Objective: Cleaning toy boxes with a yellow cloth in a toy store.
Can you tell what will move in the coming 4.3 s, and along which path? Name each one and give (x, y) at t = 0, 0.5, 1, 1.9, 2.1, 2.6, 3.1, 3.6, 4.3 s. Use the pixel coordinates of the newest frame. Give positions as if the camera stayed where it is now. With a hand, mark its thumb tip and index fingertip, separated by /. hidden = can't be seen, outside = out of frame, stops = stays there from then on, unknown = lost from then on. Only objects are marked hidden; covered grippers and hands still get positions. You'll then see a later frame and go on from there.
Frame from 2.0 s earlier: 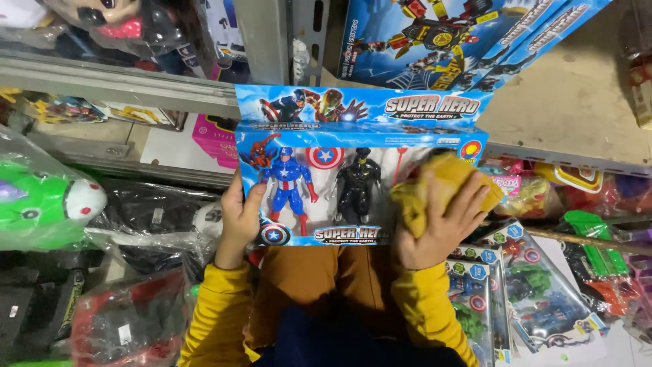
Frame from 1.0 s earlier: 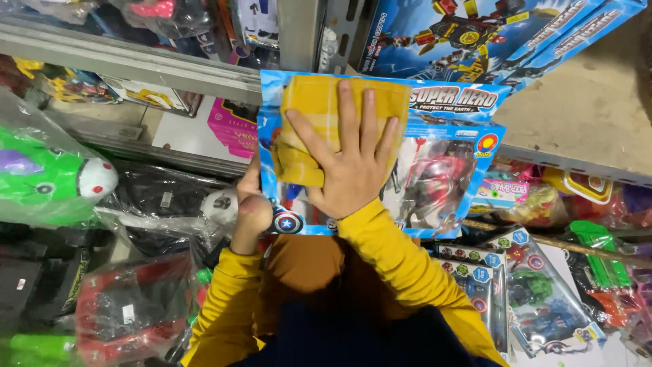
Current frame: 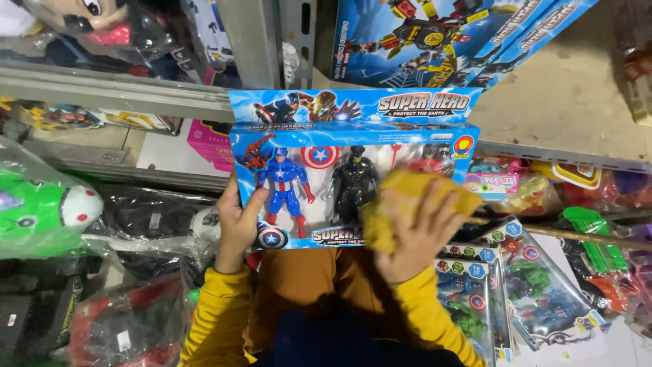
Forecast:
yellow cloth: (418, 209) (372, 184) (298, 173) (375, 233) (416, 208) (310, 205) (316, 161) (314, 228) (419, 193)
left hand: (264, 187)/(257, 164) (251, 187)/(250, 162) (214, 203)/(245, 159) (251, 184)/(249, 159) (251, 183)/(249, 158) (236, 188)/(243, 157) (211, 211)/(244, 154) (244, 182)/(244, 155) (243, 184)/(245, 159)
right hand: (377, 235)/(385, 199) (347, 210)/(333, 173) (280, 202)/(263, 149) (349, 256)/(346, 216) (369, 237)/(384, 198) (311, 232)/(268, 206) (274, 200)/(273, 143) (298, 257)/(286, 222) (380, 212)/(395, 172)

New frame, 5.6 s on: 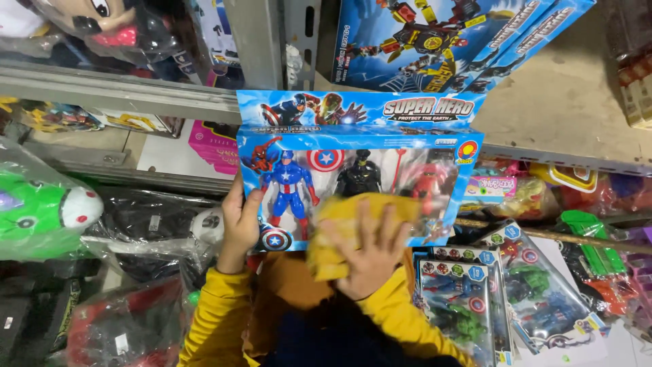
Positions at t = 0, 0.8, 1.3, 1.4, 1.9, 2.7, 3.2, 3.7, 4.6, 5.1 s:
blue Super Hero action figure box: (359, 171) (407, 164) (571, 119) (566, 117) (579, 53) (563, 42) (549, 54) (506, 111) stops
yellow cloth: (362, 232) (617, 120) outside stops
blue Super Hero action figure box: hidden hidden hidden hidden (443, 298) (443, 298) (443, 298) (443, 298) (413, 329) (415, 314)
left hand: (256, 188)/(253, 160) (310, 201)/(292, 161) (487, 223)/(456, 174) (521, 210)/(495, 164) (533, 113)/(529, 81) (510, 104)/(515, 79) (507, 106)/(511, 80) (503, 224)/(507, 212) (431, 267)/(423, 260) (425, 263)/(422, 261)
right hand: (326, 258)/(327, 219) (582, 139)/(626, 107) (549, 159)/(591, 122) (534, 139)/(551, 112) (546, 114)/(534, 89) (520, 76)/(548, 49) (513, 79)/(537, 56) (560, 263)/(530, 220) outside (434, 366)/(427, 357)

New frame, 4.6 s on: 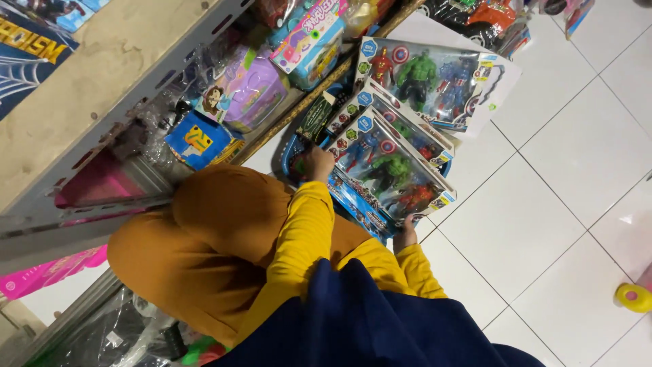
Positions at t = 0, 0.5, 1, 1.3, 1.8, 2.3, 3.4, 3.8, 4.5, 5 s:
blue Super Hero action figure box: (359, 204) (350, 194) (366, 172) (380, 161) (399, 142) (219, 145) (111, 180) (124, 204) (127, 193) (114, 203)
left hand: (326, 149)/(317, 147) (317, 154)/(315, 152) (303, 121)/(315, 106) (325, 112)/(318, 86) (278, 138)/(242, 100) (60, 173)/(28, 143) (106, 309)/(15, 310) (50, 328)/(3, 321) (70, 318)/(8, 322) (69, 328)/(13, 330)
right hand: (416, 214)/(410, 208) (391, 216)/(383, 213) (417, 209)/(416, 205) (431, 200)/(432, 198) (521, 154)/(513, 118) (357, 112)/(336, 91) (249, 158)/(242, 146) outside (167, 278)/(124, 248) (83, 246)/(74, 181)

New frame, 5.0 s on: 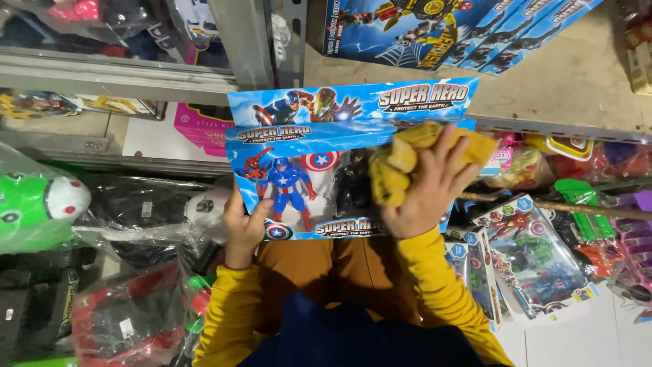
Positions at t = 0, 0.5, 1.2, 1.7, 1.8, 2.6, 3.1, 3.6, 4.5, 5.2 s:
yellow cloth: (426, 163) (401, 178) (428, 187) (388, 209) (418, 171) (439, 202) (437, 224) (440, 217) (436, 211) (463, 160)
blue Super Hero action figure box: (351, 161) (351, 163) (341, 158) (341, 159) (338, 162) (333, 160) (338, 160) (341, 161) (338, 150) (342, 152)
left hand: (271, 197)/(253, 170) (270, 196)/(252, 170) (260, 194)/(237, 164) (251, 194)/(220, 163) (250, 195)/(224, 164) (247, 192)/(218, 161) (247, 190)/(217, 157) (244, 183)/(200, 147) (247, 147)/(219, 111) (215, 139)/(215, 118)
right hand: (388, 175)/(419, 146) (363, 199)/(368, 158) (387, 210)/(404, 168) (355, 231)/(355, 195) (389, 192)/(396, 150) (419, 207)/(447, 178) (420, 201)/(444, 168) (420, 210)/(456, 162) (419, 188)/(452, 146) (439, 169)/(473, 129)

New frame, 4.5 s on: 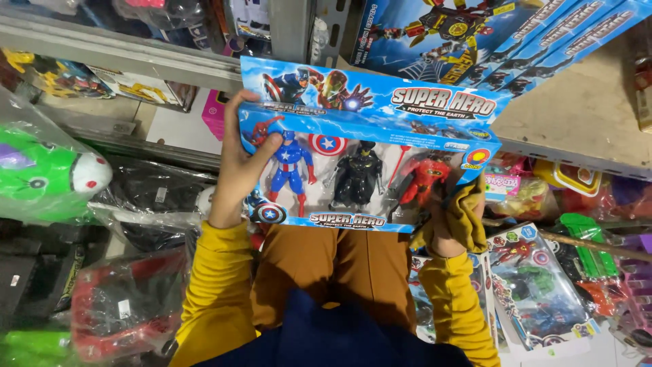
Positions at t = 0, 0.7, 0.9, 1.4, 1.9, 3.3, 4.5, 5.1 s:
yellow cloth: (461, 216) (490, 170) (458, 216) (458, 226) (433, 200) (444, 144) (448, 128) (326, 162)
left hand: (281, 137)/(260, 100) (251, 127)/(254, 107) (255, 123)/(258, 104) (252, 123)/(255, 102) (252, 123)/(255, 104) (234, 125)/(247, 105) (240, 124)/(252, 106) (233, 129)/(251, 108)
right hand: (437, 199)/(475, 162) (459, 182)/(498, 147) (438, 204)/(472, 174) (434, 193)/(465, 170) (405, 207)/(427, 188) (409, 164)/(422, 124) (383, 163)/(392, 122) (299, 201)/(277, 159)

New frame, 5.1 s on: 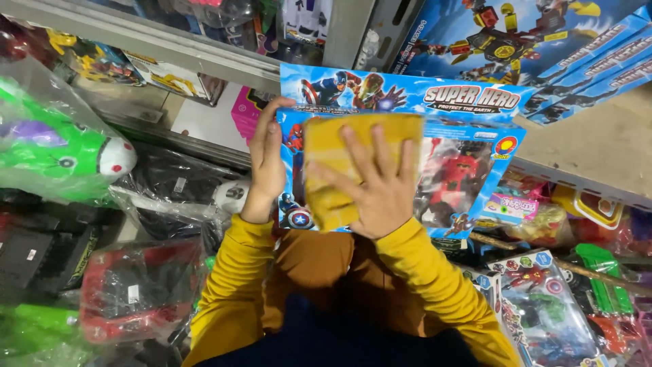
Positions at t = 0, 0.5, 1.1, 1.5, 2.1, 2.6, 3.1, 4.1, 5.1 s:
yellow cloth: (359, 165) (330, 148) (321, 159) (357, 135) (294, 223) (339, 227) (458, 198) (508, 146) (354, 129)
left hand: (272, 123)/(289, 104) (238, 129)/(281, 91) (282, 203)/(285, 122) (289, 200)/(289, 123) (274, 176)/(286, 125) (283, 182)/(270, 123) (293, 198)/(280, 123) (286, 200)/(282, 127) (285, 202)/(279, 124)
right hand: (326, 201)/(311, 157) (283, 189)/(280, 137) (296, 189)/(273, 153) (289, 190)/(293, 138) (293, 263)/(260, 227) (318, 240)/(314, 206) (392, 220)/(403, 185) (437, 170)/(451, 132) (299, 187)/(296, 124)

